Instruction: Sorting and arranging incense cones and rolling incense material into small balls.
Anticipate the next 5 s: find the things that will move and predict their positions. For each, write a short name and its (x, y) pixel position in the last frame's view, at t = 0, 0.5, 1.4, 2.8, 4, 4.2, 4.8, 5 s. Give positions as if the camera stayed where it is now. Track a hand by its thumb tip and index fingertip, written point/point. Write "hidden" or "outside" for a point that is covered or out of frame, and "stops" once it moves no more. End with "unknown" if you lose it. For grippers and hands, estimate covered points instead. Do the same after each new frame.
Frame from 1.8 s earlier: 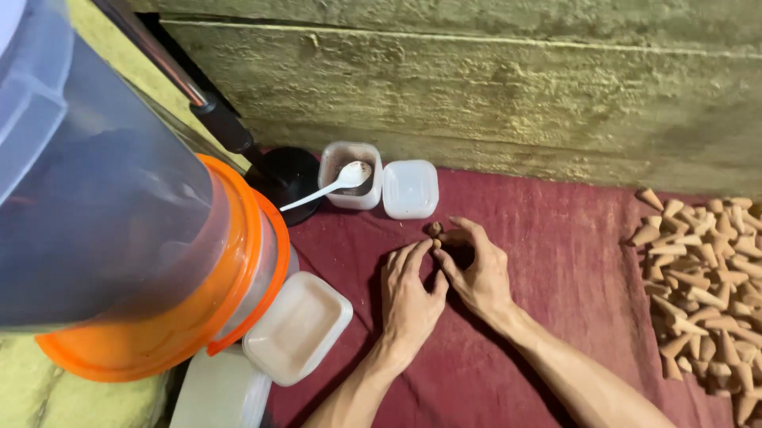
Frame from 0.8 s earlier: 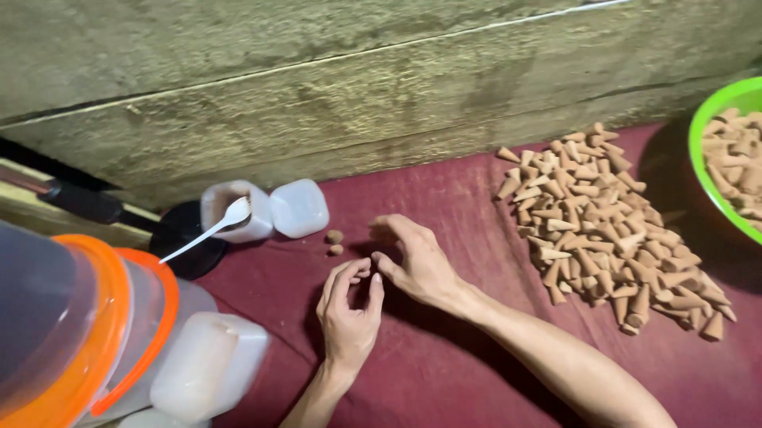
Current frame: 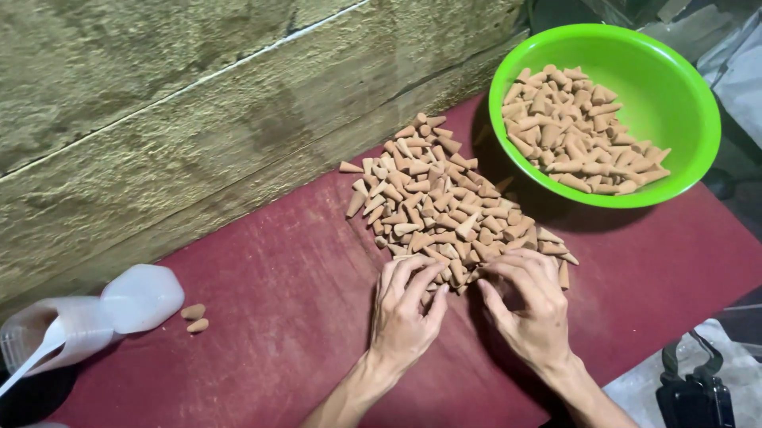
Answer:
tan incense cone: hidden (493, 300) (495, 302) (200, 339) stops
left hand: (442, 285)/(445, 264) (461, 285)/(459, 267) (480, 317)/(489, 297) (213, 364)/(187, 337) (260, 366)/(229, 336) (326, 347)/(306, 311) (466, 283)/(462, 264) (471, 284)/(468, 263)
right hand: (480, 282)/(488, 269) (530, 292)/(530, 286) (488, 310)/(504, 294) (194, 353)/(199, 336) (244, 338)/(245, 318) (312, 327)/(324, 312) (501, 270)/(509, 275) (497, 269)/(514, 269)

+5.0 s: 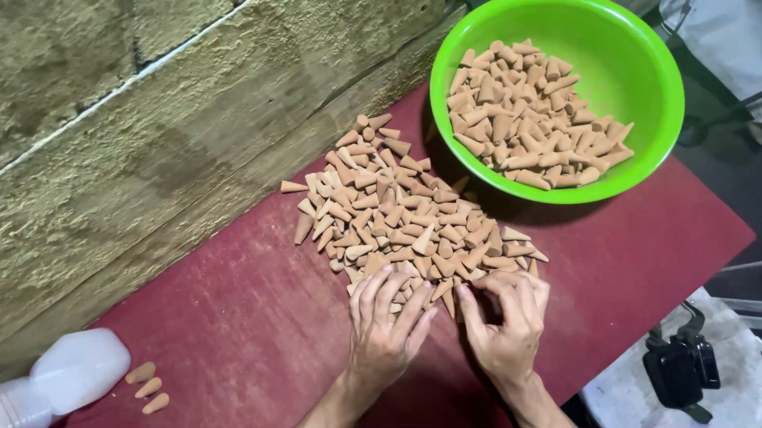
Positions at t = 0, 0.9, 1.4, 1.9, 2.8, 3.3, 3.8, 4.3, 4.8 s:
brown incense cone: hidden hidden hidden hidden (347, 371) (176, 418) (70, 427) (102, 393) (111, 386)
left hand: (435, 306)/(429, 284) (427, 303)/(421, 295) (424, 306)/(421, 295) (424, 305)/(420, 288) (322, 413)/(318, 375) outside outside (68, 427)/(84, 397) (77, 421)/(88, 392)
right hand: (460, 286)/(478, 285) (505, 268)/(531, 249) (488, 271)/(500, 261) (491, 273)/(506, 257) (362, 379)/(362, 351) (191, 423)/(183, 405) outside/(72, 421) (130, 391)/(112, 380) (137, 385)/(123, 378)

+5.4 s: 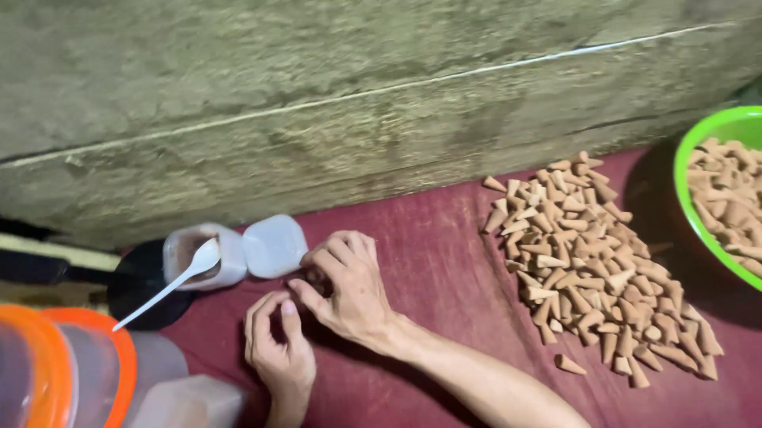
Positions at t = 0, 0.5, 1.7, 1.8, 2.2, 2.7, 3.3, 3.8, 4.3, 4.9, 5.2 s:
tan incense cone: hidden hidden hidden hidden (580, 319) (366, 315) (286, 305) (294, 300) stops
left hand: (285, 304)/(285, 296) (499, 312)/(497, 308) (654, 316)/(666, 305) (660, 317)/(667, 311) (583, 333)/(586, 326) (361, 322)/(356, 319) (294, 322)/(272, 308) (298, 318)/(282, 305) (304, 317)/(287, 301) (325, 325)/(307, 307) (418, 332)/(408, 313)
right hand: (291, 282)/(307, 270) (543, 293)/(556, 283) (660, 311)/(658, 305) (656, 320)/(657, 309) (581, 335)/(584, 323) (387, 335)/(372, 314) (286, 312)/(289, 303) (304, 311)/(293, 298) (313, 310)/(295, 294) (326, 321)/(318, 298) (430, 329)/(442, 307)

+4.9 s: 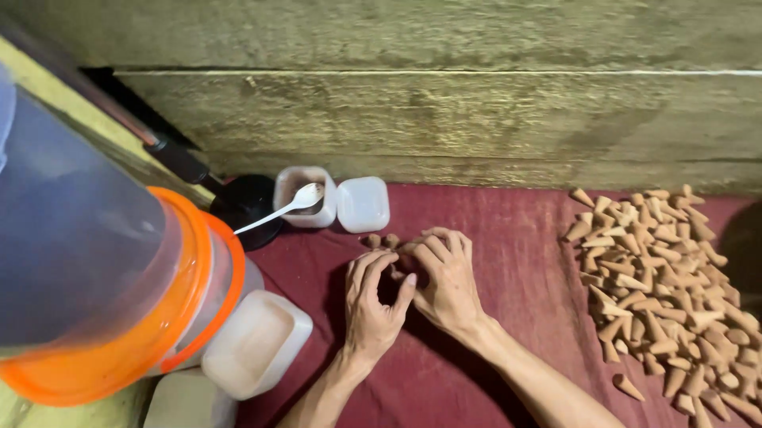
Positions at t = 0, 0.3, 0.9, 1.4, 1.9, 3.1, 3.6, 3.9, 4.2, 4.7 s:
tan incense cone: hidden hidden hidden hidden (734, 345) (377, 269) (363, 264) (366, 261) (368, 261) hidden
left hand: (410, 276)/(396, 257) (496, 303)/(491, 284) (691, 355)/(694, 339) (747, 359)/(729, 335) (714, 355)/(716, 337) (380, 281)/(373, 267) (368, 278)/(361, 261) (372, 280)/(366, 260) (373, 281)/(369, 261) (388, 280)/(378, 263)
right hand: (406, 275)/(402, 253) (506, 305)/(520, 289) (698, 358)/(714, 355) outside (737, 352)/(750, 339) (376, 278)/(375, 270) (364, 270)/(359, 262) (368, 270)/(364, 262) (372, 271)/(367, 262) (410, 276)/(413, 264)

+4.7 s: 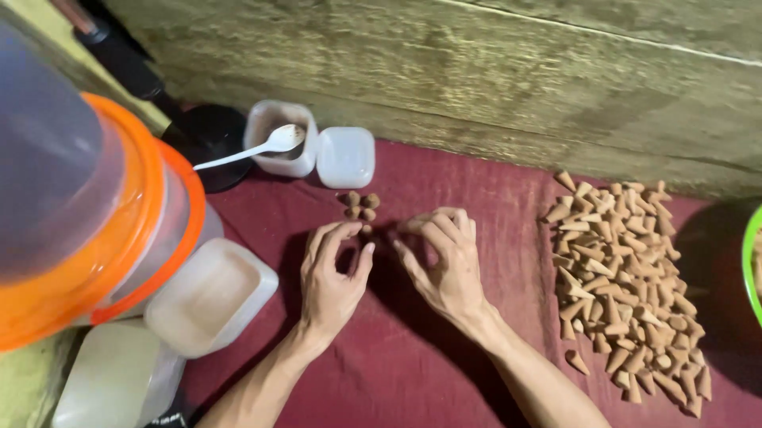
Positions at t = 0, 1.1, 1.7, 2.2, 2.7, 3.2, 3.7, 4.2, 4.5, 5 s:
left hand: (369, 246)/(361, 227) (620, 353)/(627, 333) (623, 355)/(643, 347) (635, 378)/(639, 358) (653, 367)/(666, 351) (661, 363)/(676, 351) (674, 369)/(671, 358) (666, 368)/(663, 356) (662, 369)/(658, 351) (659, 365)/(660, 351)
right hand: (395, 244)/(399, 232) (625, 355)/(640, 355) (619, 353)/(638, 353) (648, 360)/(675, 368) (661, 382)/(665, 370) (652, 380)/(658, 367) (644, 370)/(650, 366) (678, 365)/(693, 351) (665, 346)/(667, 328) (676, 346)/(679, 341)

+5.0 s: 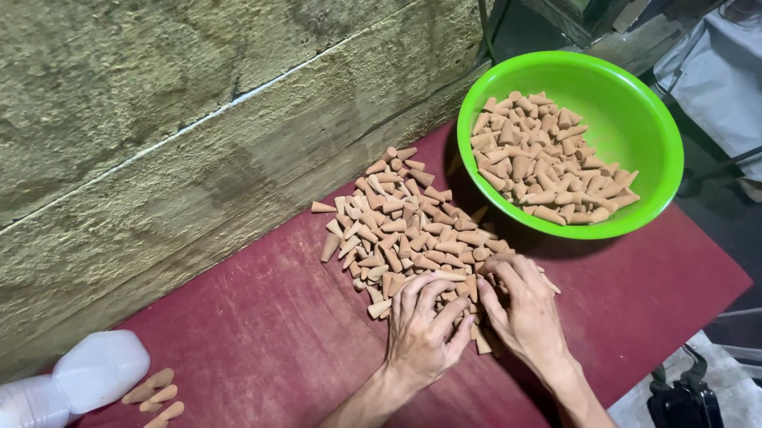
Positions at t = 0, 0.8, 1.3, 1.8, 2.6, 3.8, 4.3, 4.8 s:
tan incense cone: hidden (476, 314) (417, 358) outside outside outside stops
left hand: (471, 315)/(466, 302) (480, 333)/(471, 306) (413, 375)/(410, 362) outside outside outside outside outside
right hand: (481, 280)/(482, 272) (488, 323)/(487, 309) (419, 364)/(420, 346) outside outside outside outside outside

